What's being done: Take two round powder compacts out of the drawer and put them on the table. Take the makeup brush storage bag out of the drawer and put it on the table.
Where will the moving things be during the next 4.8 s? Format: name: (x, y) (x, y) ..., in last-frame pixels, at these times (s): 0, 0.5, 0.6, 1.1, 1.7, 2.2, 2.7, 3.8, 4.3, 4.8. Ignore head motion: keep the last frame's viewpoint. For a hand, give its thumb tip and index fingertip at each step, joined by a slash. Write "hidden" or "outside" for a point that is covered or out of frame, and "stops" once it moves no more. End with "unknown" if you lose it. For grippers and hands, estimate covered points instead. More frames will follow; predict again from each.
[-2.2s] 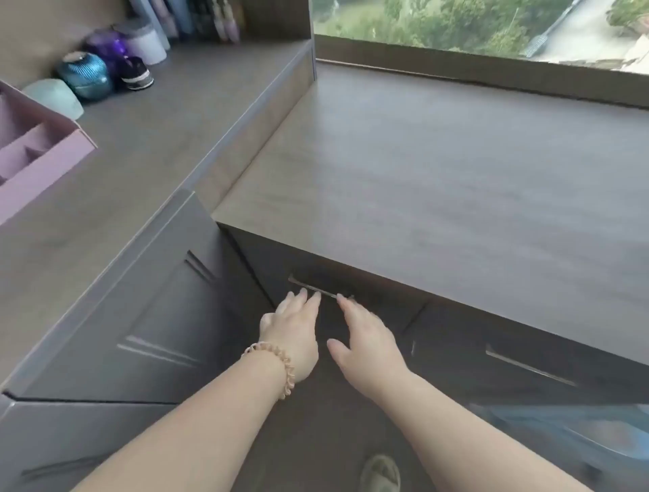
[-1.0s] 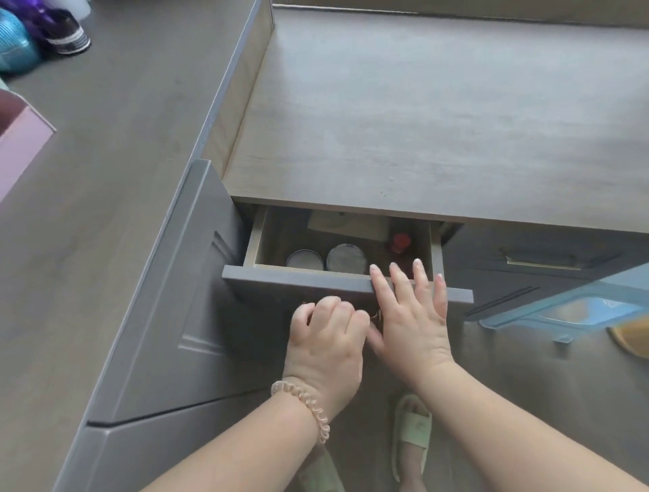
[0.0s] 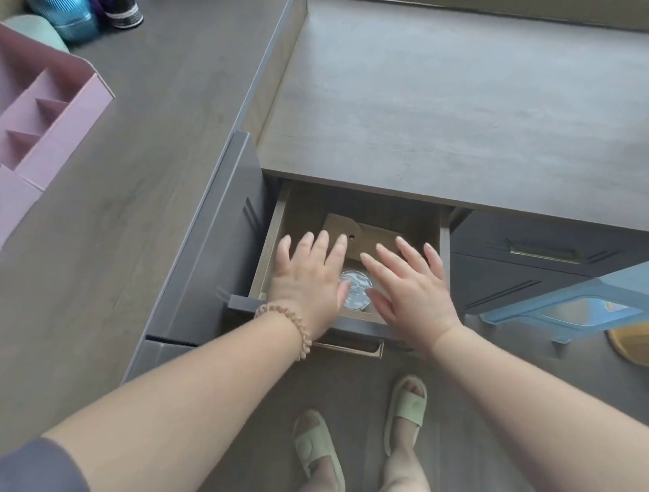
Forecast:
smooth silver round compact: hidden hidden hidden (336, 252) (585, 155) outside outside outside stops
clear-rimmed marbled round compact: (354, 289) (354, 289) (357, 268) (386, 235) outside outside outside outside stops
left hand: (352, 274)/(343, 230) (323, 287)/(314, 267) (320, 287)/(312, 268) (348, 271)/(334, 234) (597, 180)/(585, 106) outside outside (561, 160)/(527, 133) (355, 253)/(344, 238) (343, 254)/(326, 228)
right hand: (370, 288)/(366, 257) (357, 300)/(332, 267) (354, 306)/(332, 269) (376, 276)/(364, 231) (618, 202)/outside outside outside (581, 170)/(567, 144) (379, 249)/(371, 230) (380, 250)/(364, 223)

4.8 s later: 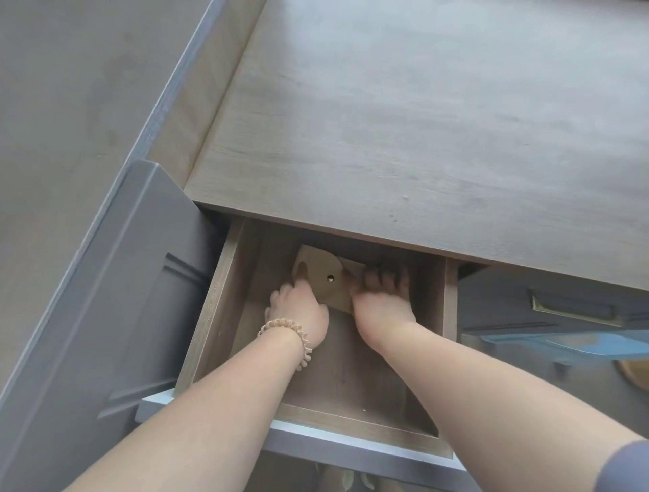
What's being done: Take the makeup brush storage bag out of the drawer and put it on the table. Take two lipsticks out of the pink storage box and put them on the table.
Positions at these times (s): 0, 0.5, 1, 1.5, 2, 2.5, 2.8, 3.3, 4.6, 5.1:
beige leather brush pouch: (343, 282) (330, 288) (605, 197) outside outside outside outside outside hidden hidden
left hand: (317, 304)/(298, 266) (296, 285)/(284, 261) (513, 74)/(534, 4) outside outside outside outside outside unknown
right hand: (365, 299)/(346, 261) (347, 312)/(331, 270) (606, 206)/(629, 115) outside outside outside outside outside outside outside

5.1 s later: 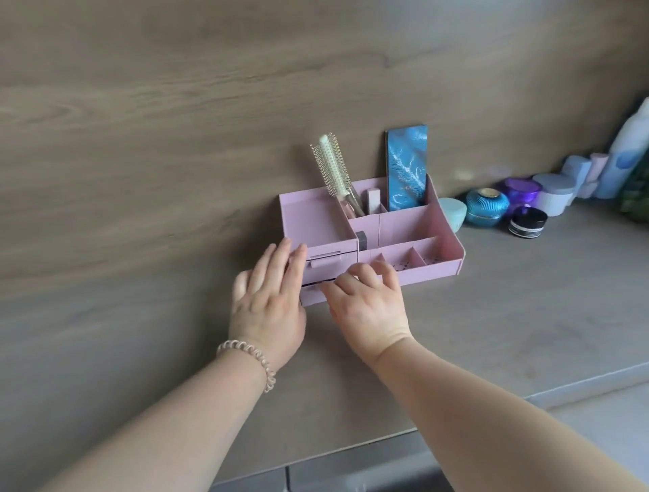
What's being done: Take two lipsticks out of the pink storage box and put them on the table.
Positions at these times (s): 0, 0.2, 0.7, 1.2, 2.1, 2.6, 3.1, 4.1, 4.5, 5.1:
small pink organizer drawer: (318, 293) (316, 292) (312, 292) (322, 303) (333, 323) (339, 328) stops
black and silver red lipstick: hidden hidden hidden (311, 327) (311, 327) (311, 327) (310, 319) (326, 314) (336, 307) outside
black square lipstick cap: hidden hidden hidden hidden (307, 314) (307, 314) (309, 316) (326, 310) (339, 302) outside
pink lipstick with white end: hidden hidden hidden (323, 321) (323, 321) (323, 321) (331, 316) (344, 301) (360, 291) outside
left hand: (291, 304)/(299, 251) (292, 298)/(299, 250) (292, 306)/(302, 253) (295, 310)/(302, 255) (271, 301)/(298, 255) (270, 307)/(299, 248) (322, 327)/(302, 316) (331, 333)/(320, 308) (320, 317)/(323, 312) outside
right hand: (350, 294)/(336, 290) (345, 285)/(333, 285) (343, 285)/(335, 289) (347, 301)/(332, 290) (374, 338)/(345, 320) (368, 347)/(365, 339) (328, 296)/(352, 306) (354, 305)/(362, 316) (365, 304)/(369, 309) outside

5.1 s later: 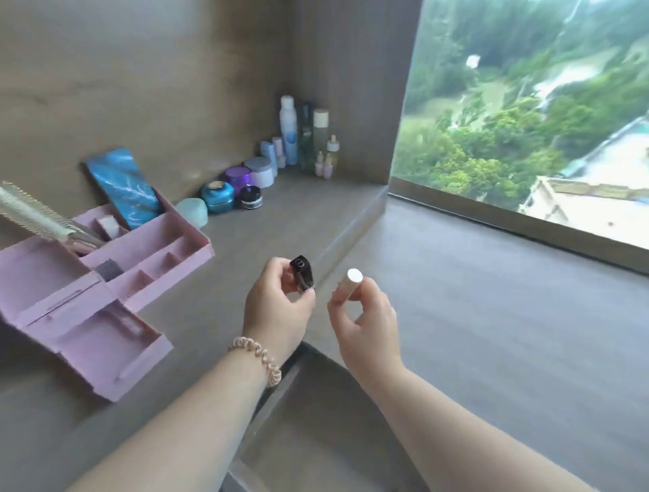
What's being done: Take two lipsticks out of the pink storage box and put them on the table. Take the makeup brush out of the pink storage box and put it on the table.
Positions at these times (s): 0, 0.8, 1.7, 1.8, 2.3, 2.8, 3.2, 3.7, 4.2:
black and silver red lipstick: (302, 274) outside outside outside hidden hidden hidden hidden hidden
black square lipstick cap: (301, 269) outside outside outside hidden hidden hidden hidden hidden
pink lipstick with white end: (348, 286) outside outside outside outside stops
left hand: (313, 289)/(303, 277) outside outside outside outside (552, 445)/(508, 374) (276, 397)/(247, 345) (116, 298)/(80, 264) (114, 297)/(80, 267)
right hand: (335, 296)/(339, 299) outside outside outside outside (602, 463)/(569, 383) (298, 395)/(287, 346) (143, 259)/(132, 238) (106, 233)/(117, 241)

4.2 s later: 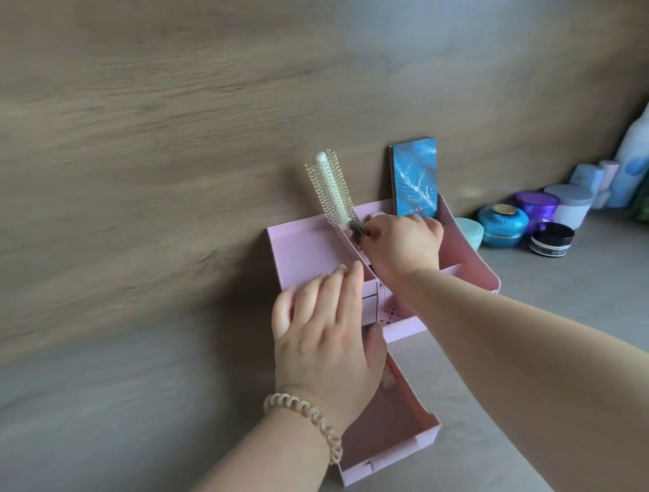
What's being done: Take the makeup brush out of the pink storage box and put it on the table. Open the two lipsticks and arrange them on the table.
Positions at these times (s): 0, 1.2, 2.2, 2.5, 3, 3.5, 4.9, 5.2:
pair of thin dark makeup brushes: (361, 230) (427, 221) hidden hidden hidden hidden hidden hidden
right hand: (370, 233)/(377, 246) (424, 214)/(417, 218) unknown

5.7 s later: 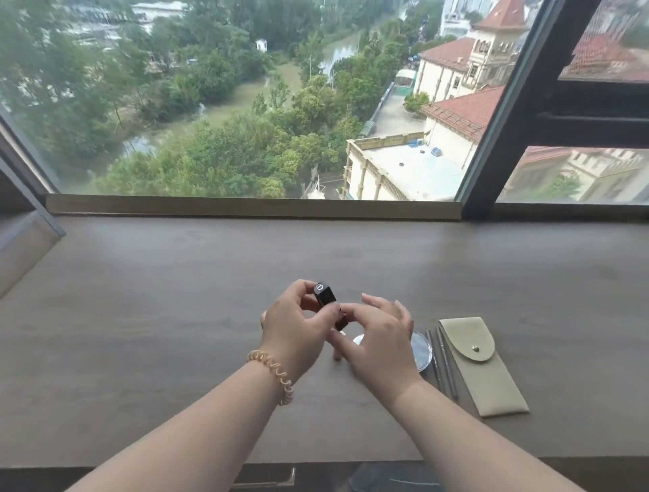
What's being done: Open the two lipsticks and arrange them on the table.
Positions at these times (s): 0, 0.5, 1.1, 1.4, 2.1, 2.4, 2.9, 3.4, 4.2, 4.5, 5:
black and silver red lipstick: (331, 304) (348, 293) (389, 307) (379, 298) (326, 322) (311, 328) (314, 330) (318, 334) (323, 355) stops
black square lipstick cap: (324, 294) (339, 280) (311, 228) (352, 310) (303, 320) (284, 318) (286, 323) (294, 332) (291, 356) (304, 358) (305, 357)
left hand: (338, 301)/(330, 296) (355, 276)/(346, 290) (311, 217)/(313, 222) (362, 323)/(358, 308) (326, 319)/(323, 317) (316, 310)/(310, 314) (319, 321)/(314, 318) (321, 332)/(317, 327) (301, 364)/(298, 344) (307, 360)/(307, 344) (302, 322)/(297, 297)
right hand: (325, 327)/(332, 312) (347, 311)/(349, 311) (386, 321)/(385, 317) (372, 316)/(374, 306) (316, 333)/(326, 329) (309, 330)/(305, 316) (301, 339)/(319, 332) (310, 342)/(316, 345) (313, 366)/(328, 363) (310, 373)/(329, 363) (345, 332)/(342, 318)

